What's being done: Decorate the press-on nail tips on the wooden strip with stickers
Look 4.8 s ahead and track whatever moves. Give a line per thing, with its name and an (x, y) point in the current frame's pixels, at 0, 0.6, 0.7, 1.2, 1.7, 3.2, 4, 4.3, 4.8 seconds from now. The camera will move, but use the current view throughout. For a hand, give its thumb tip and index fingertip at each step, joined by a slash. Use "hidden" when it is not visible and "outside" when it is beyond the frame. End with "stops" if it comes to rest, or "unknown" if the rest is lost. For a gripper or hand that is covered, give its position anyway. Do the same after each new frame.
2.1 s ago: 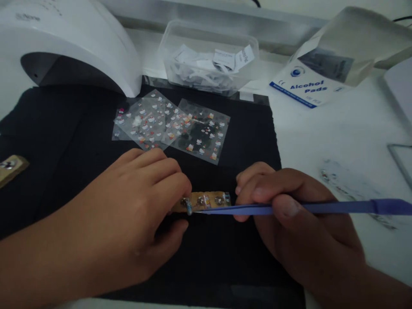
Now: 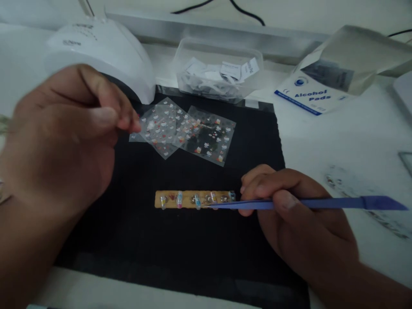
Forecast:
purple tweezers: (306, 203) (310, 204) (311, 204) (313, 207) (319, 202) (324, 190) (323, 190) (320, 191) (326, 199)
wooden strip with press-on nail tips: (195, 200) (196, 200) (196, 199) (196, 201) (196, 201) (201, 202) (202, 203) stops
left hand: (126, 107)/(112, 132) (179, 175)/(182, 188) (181, 179)/(187, 191) (181, 191)/(195, 199) (186, 197)/(198, 209) (191, 203)/(216, 215) (182, 193)/(196, 208) (183, 191)/(196, 206) (188, 192)/(198, 206)
right hand: (273, 187)/(257, 198) (274, 188)/(257, 201) (276, 188)/(258, 200) (275, 187)/(260, 201) (294, 178)/(274, 195) (306, 163)/(295, 181) (310, 161)/(295, 181) (302, 163)/(293, 181) (296, 171)/(288, 189)

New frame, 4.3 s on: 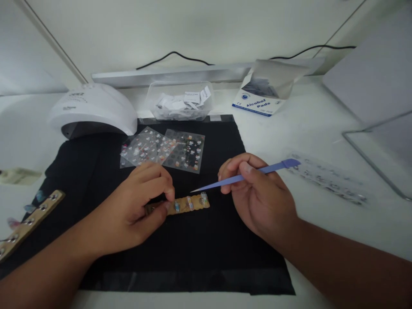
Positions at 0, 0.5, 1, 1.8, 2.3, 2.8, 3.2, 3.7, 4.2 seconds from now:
purple tweezers: (247, 177) (249, 181) (251, 179) (250, 178) (252, 171) (258, 162) (258, 160) (262, 157) (261, 158)
wooden strip with press-on nail tips: (178, 205) (179, 206) (180, 205) (180, 206) (180, 207) (180, 209) (181, 208) (177, 214) (177, 214)
left hand: (162, 198)/(171, 207) (166, 198)/(174, 206) (170, 204)/(179, 216) (172, 205)/(185, 216) (171, 206)/(185, 217) (173, 207)/(184, 218) (173, 207)/(184, 217) (151, 180)/(160, 179) (167, 197)/(172, 203)
right hand: (235, 160)/(231, 174) (231, 166)/(227, 179) (235, 164)/(231, 177) (235, 162)/(231, 175) (241, 155)/(238, 171) (249, 144)/(243, 162) (247, 141)/(239, 158) (253, 138)/(246, 156) (253, 138)/(246, 155)

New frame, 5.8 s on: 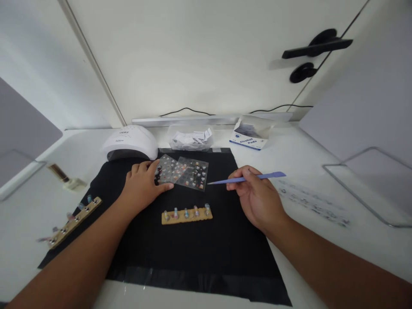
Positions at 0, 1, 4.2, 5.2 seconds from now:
purple tweezers: (247, 179) (256, 173) (225, 167) (222, 171)
left hand: (168, 181)/(159, 161) (168, 184)/(174, 161) unknown
right hand: (239, 168)/(235, 178) (248, 160)/(244, 172) (211, 160)/(205, 162) (210, 164)/(204, 162)

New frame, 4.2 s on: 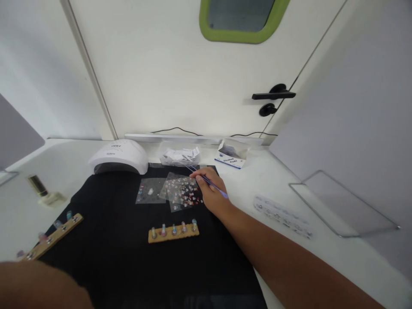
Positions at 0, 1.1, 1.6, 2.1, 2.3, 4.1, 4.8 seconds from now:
purple tweezers: (209, 182) (207, 186) (200, 194) (195, 191) (193, 188) (196, 184) (192, 186)
clear nail sticker sheets: (173, 191) (170, 192) (181, 194) (173, 191) (175, 191) (175, 190) (174, 188)
right hand: (198, 175)/(192, 177) (196, 179)/(191, 177) (183, 187)/(182, 174) (182, 185)/(180, 174) (181, 184)/(181, 172) (187, 187)/(188, 177) (179, 187)/(185, 178)

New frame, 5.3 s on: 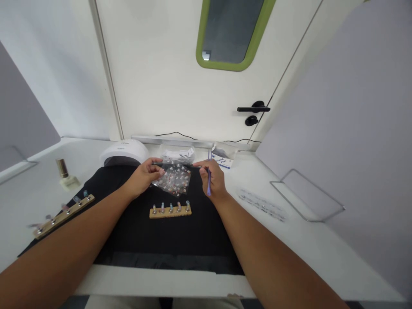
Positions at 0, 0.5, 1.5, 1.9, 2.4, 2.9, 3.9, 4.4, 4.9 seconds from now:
purple tweezers: (209, 174) (205, 173) (203, 182) (199, 184) (201, 184) (200, 182) (200, 179) stops
clear nail sticker sheets: (173, 178) (170, 177) (172, 175) (169, 171) (171, 171) (174, 167) (174, 164) stops
left hand: (163, 165)/(165, 162) (161, 165)/(162, 161) (168, 176)/(168, 167) (166, 170)/(163, 159) (165, 169)/(163, 158) (165, 171)/(164, 155) stops
right hand: (198, 168)/(195, 166) (205, 171)/(192, 162) (201, 177)/(189, 174) (196, 182)/(186, 176) (197, 182)/(186, 175) (200, 180)/(190, 172) (201, 179)/(191, 171) stops

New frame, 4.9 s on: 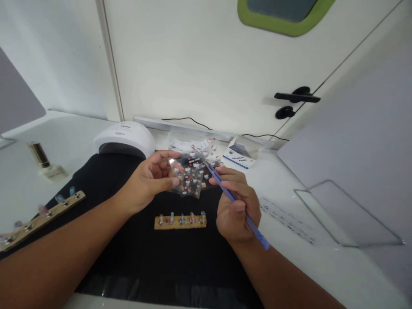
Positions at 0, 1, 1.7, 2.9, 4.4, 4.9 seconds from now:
purple tweezers: (235, 203) (236, 203) (231, 210) (224, 209) stops
right hand: (237, 203)/(221, 184) (236, 202)/(221, 183) (229, 207)/(212, 193) (213, 200)/(200, 194) stops

